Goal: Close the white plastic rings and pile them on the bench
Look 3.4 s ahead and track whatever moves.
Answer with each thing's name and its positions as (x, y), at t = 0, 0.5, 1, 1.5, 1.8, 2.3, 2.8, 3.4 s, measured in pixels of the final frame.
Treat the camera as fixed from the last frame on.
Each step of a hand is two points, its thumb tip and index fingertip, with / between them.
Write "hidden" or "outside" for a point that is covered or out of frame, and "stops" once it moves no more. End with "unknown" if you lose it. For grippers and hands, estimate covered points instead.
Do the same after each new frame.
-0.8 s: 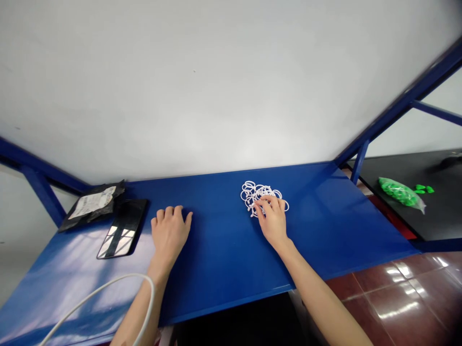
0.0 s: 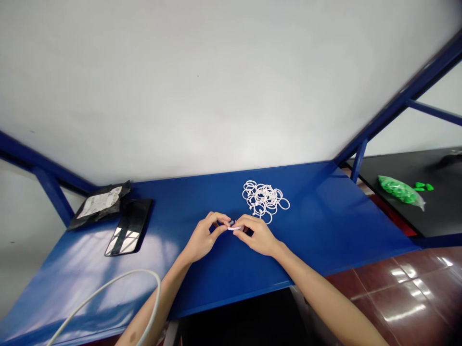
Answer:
left hand: (227, 225)/(229, 224) (225, 220)/(228, 218) (229, 223)/(230, 223) (229, 227)/(230, 232) (230, 228)/(232, 234) (223, 223)/(224, 219) stops
right hand: (235, 232)/(231, 230) (231, 238)/(226, 238) (237, 224)/(235, 224) (236, 230)/(233, 232) (235, 231)/(233, 233) (262, 197)/(260, 194) (233, 229)/(232, 230) (232, 231)/(233, 231)

